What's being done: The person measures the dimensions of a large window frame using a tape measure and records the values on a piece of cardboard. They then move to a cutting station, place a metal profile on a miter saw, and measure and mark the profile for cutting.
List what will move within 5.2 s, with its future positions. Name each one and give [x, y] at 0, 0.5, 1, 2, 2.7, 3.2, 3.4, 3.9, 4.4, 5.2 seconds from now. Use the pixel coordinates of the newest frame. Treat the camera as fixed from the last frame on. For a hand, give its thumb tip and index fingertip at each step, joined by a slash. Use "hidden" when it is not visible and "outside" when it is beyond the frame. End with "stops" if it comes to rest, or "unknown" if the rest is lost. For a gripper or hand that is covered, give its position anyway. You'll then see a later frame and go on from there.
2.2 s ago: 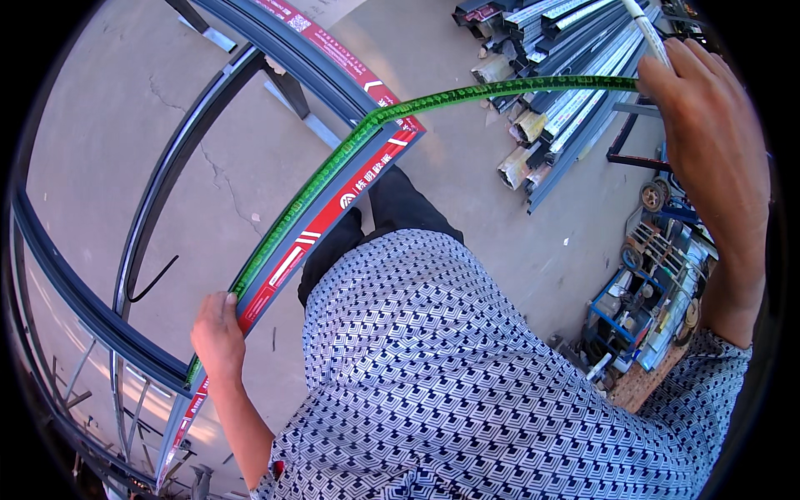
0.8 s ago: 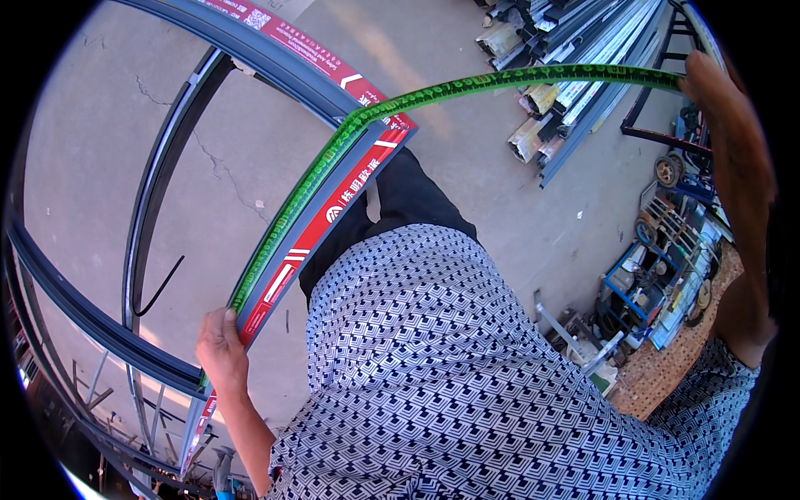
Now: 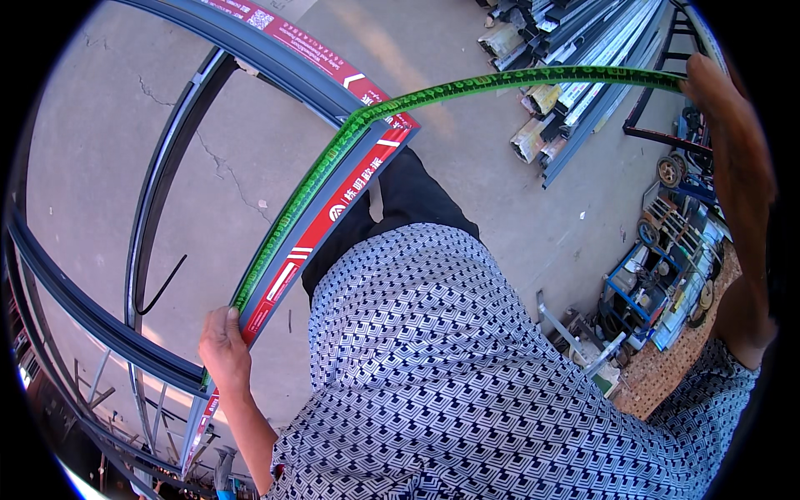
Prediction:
green tape measure with black case: [421, 97] [420, 98] [425, 97] [423, 95] [400, 103] [405, 89] [418, 74] [384, 79] [327, 59] [314, 108]
white marker pen: hidden hidden hidden hidden [671, 11] outside outside outside outside outside
left hand: [230, 311]/[232, 313] [231, 310]/[232, 312] [231, 310]/[233, 313] [232, 309]/[233, 310] [237, 310]/[238, 312] [216, 314]/[216, 317] [206, 322]/[205, 324] [210, 261]/[168, 255] [307, 104]/[287, 117] outside
right hand: [690, 80]/[695, 74] [688, 69]/[693, 69] [684, 63]/[689, 62] unknown

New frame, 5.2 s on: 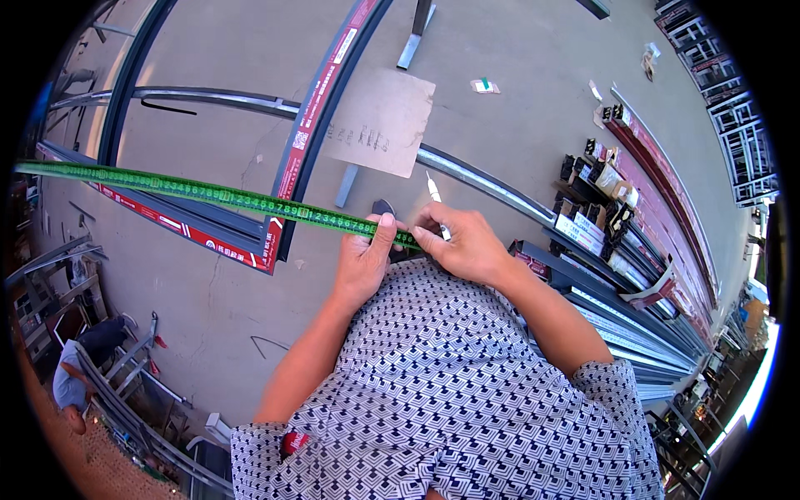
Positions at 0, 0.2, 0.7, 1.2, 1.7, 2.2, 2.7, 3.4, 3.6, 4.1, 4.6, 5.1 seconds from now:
green tape measure with black case: [250, 201] [250, 194] [286, 235] [313, 244] [318, 240] [319, 239] [323, 241] stops
white marker pen: [436, 200] [452, 182] [437, 134] [423, 133] [421, 137] [423, 134] [424, 131] [424, 131] stops
left hand: [388, 214]/[401, 229] [375, 209]/[387, 223] [396, 212]/[410, 226] [426, 211]/[436, 222] stops
right hand: [419, 231]/[423, 224] [432, 201]/[428, 187] [419, 133]/[412, 142] [410, 139]/[405, 136] [411, 143]/[405, 139] [412, 142]/[407, 137] [411, 140]/[406, 136] stops

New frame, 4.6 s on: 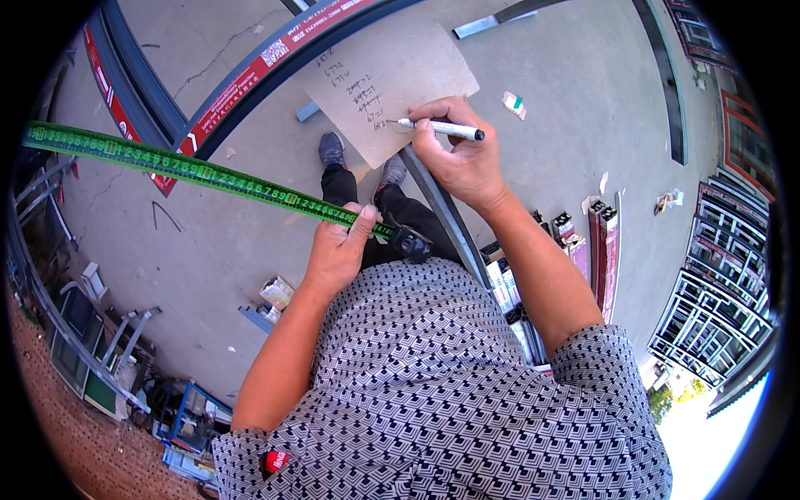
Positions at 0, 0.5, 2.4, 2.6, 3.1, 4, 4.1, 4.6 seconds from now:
green tape measure with black case: [250, 187] [250, 184] [170, 179] [145, 112] [119, 133] [401, 236] [405, 246] [393, 245]
white marker pen: [441, 127] [442, 126] [403, 231] [387, 229] [370, 263] [415, 327] [417, 327] [427, 299]
left hand: [374, 208]/[378, 225] [373, 207]/[378, 222] [346, 252]/[338, 220] [274, 250]/[295, 226] [273, 234]/[294, 167] [305, 271]/[361, 151] [310, 270]/[372, 152] [348, 271]/[412, 160]
right hand: [419, 125]/[417, 119] [419, 123]/[417, 118] [378, 239]/[384, 232] [358, 232]/[365, 222] [324, 270]/[329, 254] [380, 351]/[362, 328] [380, 350]/[361, 326] [377, 313]/[361, 303]

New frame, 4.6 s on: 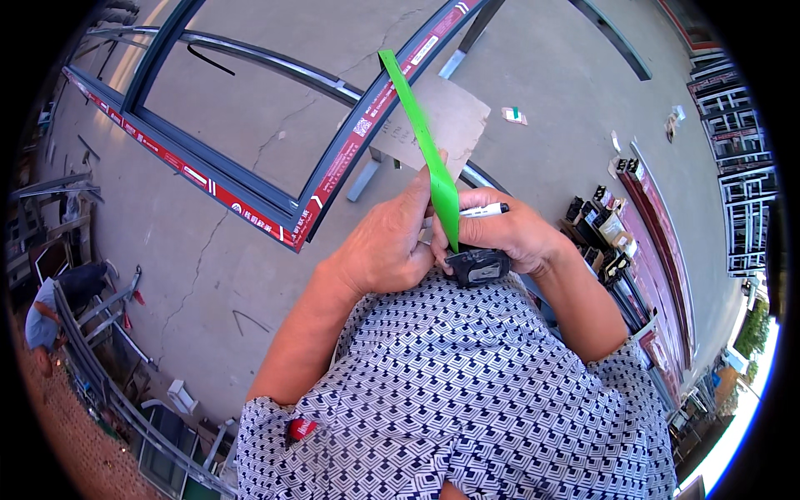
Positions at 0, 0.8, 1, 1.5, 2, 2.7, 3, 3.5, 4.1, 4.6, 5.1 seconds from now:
green tape measure with black case: [442, 187] [413, 175] [413, 160] [406, 170] [401, 168] [384, 157] [428, 149] [449, 162] [463, 194] [550, 204] [569, 168]
white marker pen: [475, 211] [458, 201] [456, 199] [450, 216] [443, 218] [441, 216] [415, 220] [401, 185] [402, 159] [492, 195] [512, 176]
cardboard piece with handwritten numbers: [444, 125] [444, 125] [444, 125] [444, 125] [444, 125] [444, 125] [444, 125] [444, 125] [465, 130] [572, 191] [582, 166]
left hand: [428, 241]/[435, 152] [434, 229]/[445, 174] [437, 222]/[452, 188] [430, 230]/[438, 208] [427, 233]/[426, 227] [430, 234]/[437, 219] [404, 230]/[408, 222] [418, 189]/[411, 193] [427, 162]/[422, 171] [507, 203]/[501, 205] [525, 185]/[518, 190]
right hand: [450, 226]/[441, 237] [446, 199]/[429, 203] [453, 203]/[444, 204] [452, 209]/[445, 220] [455, 206]/[457, 216] [448, 213]/[448, 221] [484, 230]/[484, 236] [527, 271]/[528, 276] [555, 289]/[555, 290] [611, 293]/[611, 295] [633, 272]/[632, 274]

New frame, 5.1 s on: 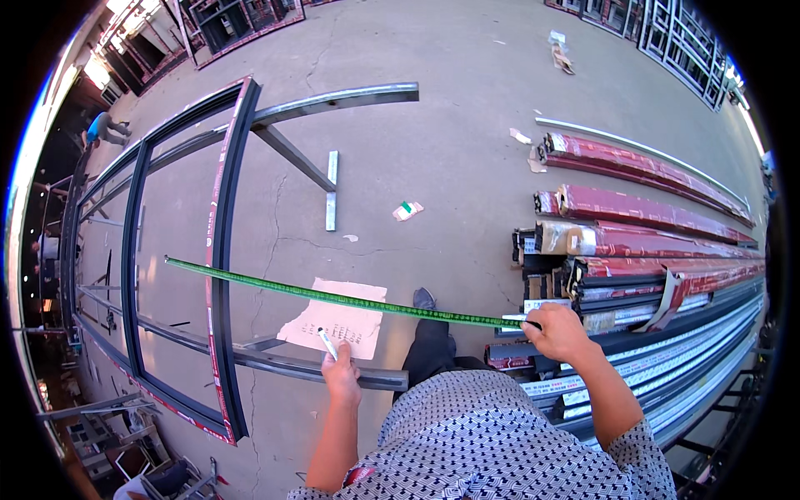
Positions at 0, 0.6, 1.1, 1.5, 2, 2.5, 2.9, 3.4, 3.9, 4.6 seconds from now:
green tape measure with black case: [362, 304] [313, 216] [325, 87] [354, 30] [405, 33] [367, 18] [322, 23] [285, 39] [243, 48] [200, 52]
white marker pen: [328, 343] [339, 343] [348, 181] [380, 88] [374, 32] [355, 74] [349, 89] [253, 53] [248, 78] [172, 90]
cardboard piece with handwritten numbers: [338, 317] [329, 309] [337, 134] [376, 57] [369, 13] [348, 58] [341, 75] [247, 43] [240, 70] [168, 82]
left hand: [343, 341]/[345, 346] [351, 335]/[356, 343] [360, 169]/[365, 175] [391, 83]/[398, 93] [381, 27]/[387, 37] [362, 68]/[368, 77] [352, 81]/[354, 91] [260, 47]/[264, 52] [253, 70]/[254, 79] [176, 85]/[179, 87]
right hand: [526, 328]/[532, 326] [491, 228]/[496, 230] [492, 103]/[495, 109] [496, 62]/[501, 70] [500, 49]/[506, 54] [449, 20]/[453, 21] [395, 10]/[399, 12] [347, 12]/[353, 16] [288, 12]/[292, 15] [234, 26]/[236, 28]

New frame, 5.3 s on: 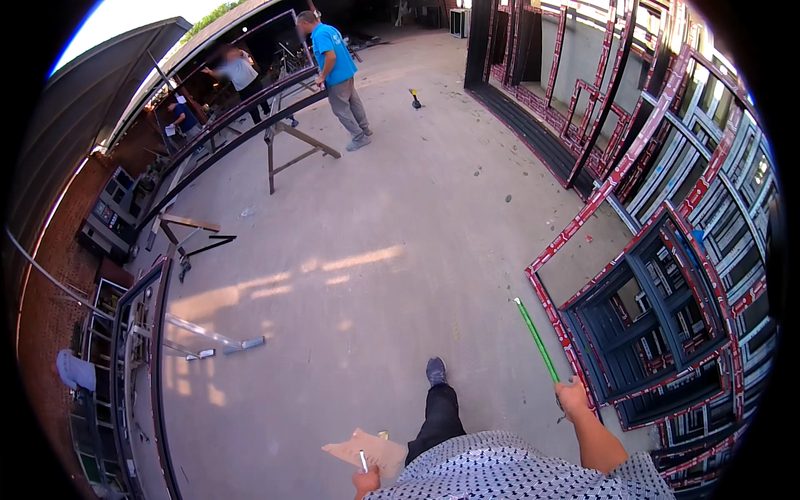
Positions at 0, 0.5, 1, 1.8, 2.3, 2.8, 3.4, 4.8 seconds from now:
green tape measure with black case: [540, 344] [545, 274] [544, 224] [509, 120] [493, 85] [479, 76] [459, 58] [420, 34]
white marker pen: [364, 461] [367, 265] [388, 230] [403, 107] [405, 103] [401, 81] [396, 69] [383, 47]
cardboard piece with handwritten numbers: [369, 452] [370, 257] [390, 226] [406, 103] [406, 102] [402, 81] [396, 69] [383, 47]
left hand: [374, 465]/[374, 472] [374, 269]/[375, 276] [396, 231]/[393, 242] [408, 106]/[407, 111] [411, 101]/[411, 107] [406, 80]/[405, 85] [399, 67]/[399, 71] [386, 46]/[387, 47]
right hand: [558, 387]/[570, 378] [535, 342]/[545, 340] [537, 214]/[541, 217] [525, 162]/[526, 166] [488, 82]/[489, 85] [476, 75]/[478, 77] [456, 57]/[457, 59] [418, 33]/[420, 35]

